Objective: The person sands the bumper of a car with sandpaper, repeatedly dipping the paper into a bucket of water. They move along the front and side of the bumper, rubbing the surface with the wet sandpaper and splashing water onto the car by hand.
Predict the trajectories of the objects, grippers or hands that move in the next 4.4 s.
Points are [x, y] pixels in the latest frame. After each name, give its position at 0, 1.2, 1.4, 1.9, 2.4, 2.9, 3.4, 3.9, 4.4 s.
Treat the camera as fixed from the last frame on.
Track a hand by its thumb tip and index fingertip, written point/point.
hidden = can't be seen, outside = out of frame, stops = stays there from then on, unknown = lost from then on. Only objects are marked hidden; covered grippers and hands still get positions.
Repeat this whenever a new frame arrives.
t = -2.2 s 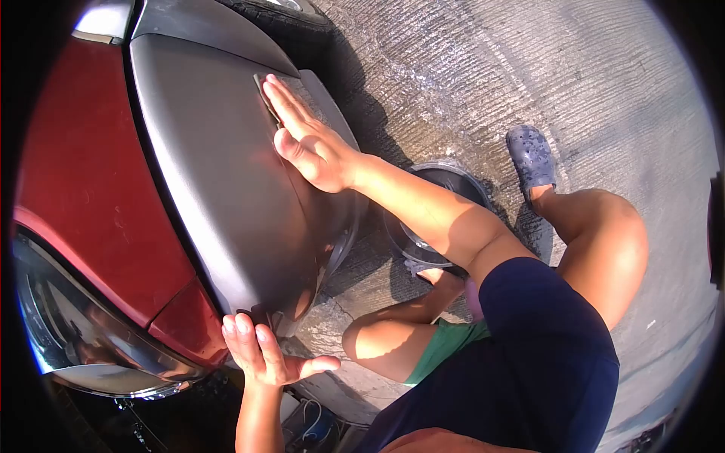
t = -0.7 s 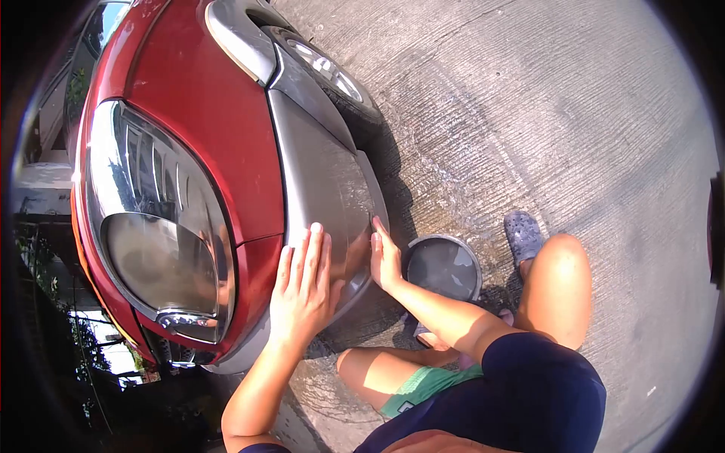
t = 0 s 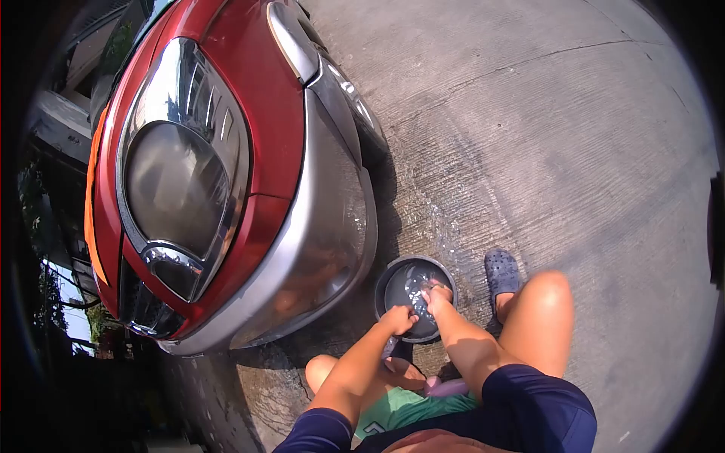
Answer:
folded gray sandpaper: [431, 288] [379, 239] [406, 276] [362, 232] [304, 192] [360, 245] [379, 247] [341, 211] [349, 235]
left hand: [417, 318]/[411, 315] [346, 187]/[339, 151] [356, 206]/[357, 171] [333, 205]/[334, 163] [280, 305]/[285, 280] [326, 253]/[326, 211] [304, 305]/[321, 284] [270, 315]/[265, 291] [272, 314]/[265, 291]
right hand: [433, 286]/[430, 279] [380, 236]/[371, 222] [413, 277]/[408, 267] [365, 225]/[351, 213] [302, 227]/[298, 195] [365, 261]/[361, 239] [380, 256]/[382, 242] [335, 225]/[345, 193] [337, 253]/[355, 225]

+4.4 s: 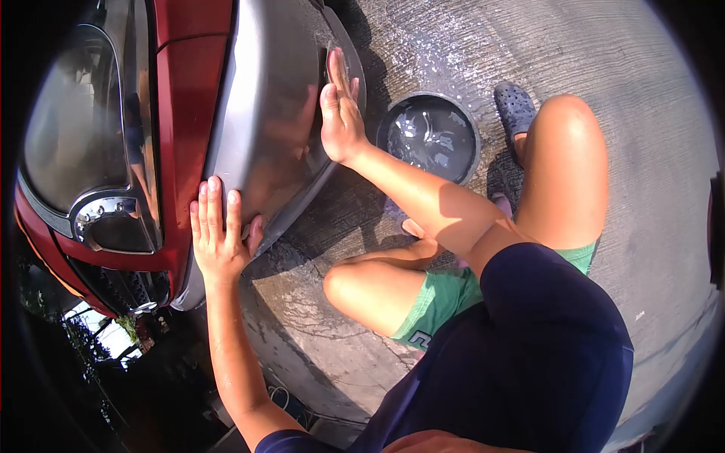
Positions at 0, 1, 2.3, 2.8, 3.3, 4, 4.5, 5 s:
folded gray sandpaper: [330, 68] [331, 10] [330, 46] [352, 87] [332, 80] [334, 17] [348, 41] [344, 41]
left hand: [254, 215]/[231, 186] [253, 220]/[228, 195] [253, 222]/[236, 197] [255, 219]/[233, 194] [256, 223]/[230, 198] [254, 225]/[227, 202] stops
right hand: [319, 94]/[334, 56] [331, 12]/[330, 3] [338, 53]/[335, 32] [350, 98]/[357, 74] [327, 106]/[340, 70] [336, 19]/[336, 11] [348, 47]/[344, 32] [357, 41]/[342, 34]

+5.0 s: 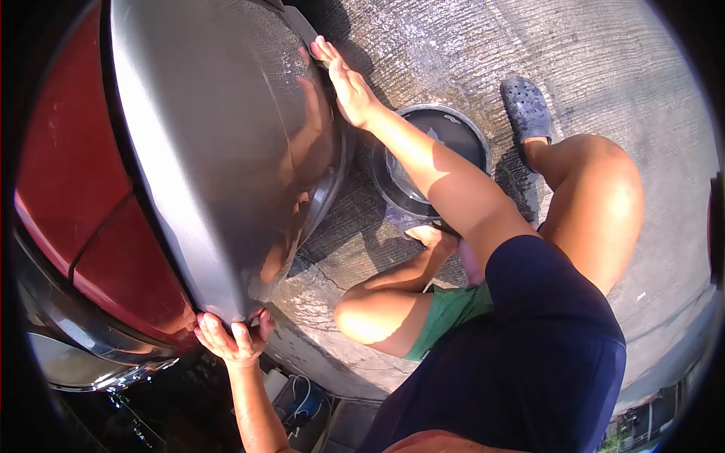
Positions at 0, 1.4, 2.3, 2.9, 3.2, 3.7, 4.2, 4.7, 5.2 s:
folded gray sandpaper: [318, 57] [340, 120] [374, 157] [442, 144] [388, 143] [442, 133] [373, 145] [448, 159] outside
small pink stool: [470, 260] [470, 260] [470, 260] [470, 260] [470, 260] [470, 260] [470, 260] [499, 267] [508, 222]
left hand: [264, 314]/[232, 322] [264, 317]/[235, 327] [363, 231]/[352, 191] [352, 174]/[361, 134] [338, 117]/[323, 71] [339, 224]/[328, 169] [286, 139]/[247, 70] [493, 256]/[484, 247] [522, 254]/[528, 242]
right hand: [335, 59]/[315, 44] [344, 151]/[341, 107] [386, 143]/[365, 137] [439, 146]/[439, 132] [395, 137]/[376, 121] [440, 137]/[437, 125] [374, 144]/[346, 114] [450, 154]/[436, 146] outside

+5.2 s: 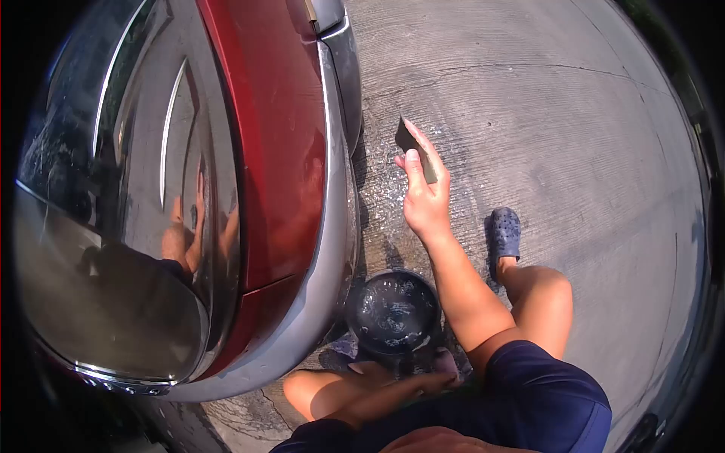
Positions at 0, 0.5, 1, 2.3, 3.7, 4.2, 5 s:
folded gray sandpaper: [412, 145] [348, 85] [394, 55] [358, 56] [359, 86] [361, 108] [356, 152]
small pink stool: [444, 365] [466, 321] [471, 305] stops
left hand: [454, 387]/[459, 380] [472, 334]/[470, 318] [357, 321]/[362, 299] [352, 319]/[345, 303] [353, 328]/[346, 309] [356, 334]/[349, 313] [342, 323]/[335, 301]
right hand: [408, 156]/[403, 134] [343, 107]/[338, 65] [373, 76]/[379, 33] [343, 87]/[333, 53] [348, 123]/[337, 88] [352, 137]/[342, 108] [360, 159]/[353, 147]

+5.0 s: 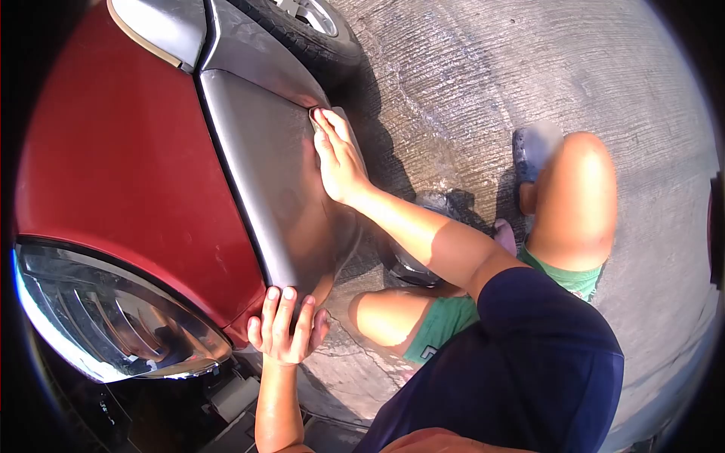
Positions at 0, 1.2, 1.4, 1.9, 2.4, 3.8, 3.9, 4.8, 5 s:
folded gray sandpaper: [318, 122] [321, 80] [330, 101] [354, 85] [333, 98] [218, 6] [235, 32] outside outside
left hand: [317, 309]/[307, 294] [341, 262]/[320, 257] [342, 262]/[320, 254] [333, 271]/[316, 264] [336, 269]/[319, 264] [343, 268]/[322, 262] stops
right hand: [319, 134]/[318, 113] [324, 93]/[322, 76] [326, 108]/[334, 97] [354, 92]/[348, 81] [331, 103]/[332, 93] [213, 50]/[229, 3] [227, 72]/[240, 18] outside outside

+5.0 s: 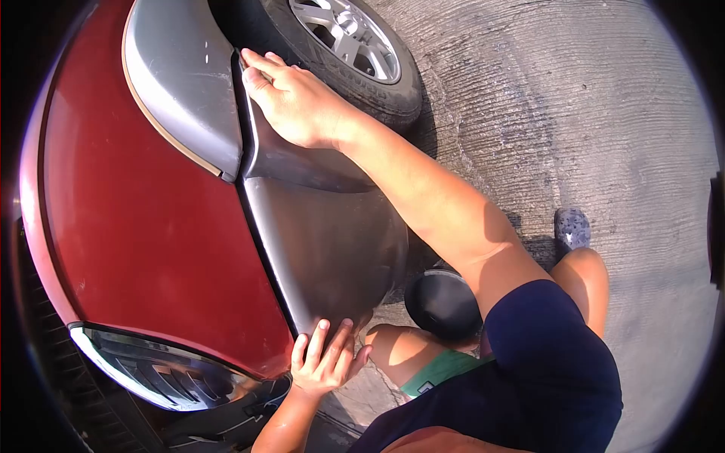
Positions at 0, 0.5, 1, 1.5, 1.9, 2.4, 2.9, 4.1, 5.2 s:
folded gray sandpaper: [249, 68] [315, 122] [346, 170] [346, 173] [285, 143] [297, 136] [357, 161] [423, 214] [450, 290]
left hand: [365, 345]/[345, 340] [364, 344]/[346, 336] [365, 344]/[344, 338] [364, 348]/[346, 339] [364, 347]/[344, 338] [363, 347]/[343, 340] [365, 346]/[346, 337] [361, 191]/[359, 151] [463, 286]/[472, 290]
right hand: [251, 84]/[255, 60] [316, 144]/[318, 108] [341, 210]/[342, 157] [348, 217]/[332, 183] [328, 204]/[306, 170] [297, 182]/[293, 118] [346, 192]/[363, 143] [429, 204]/[415, 201] [453, 284]/[445, 273]

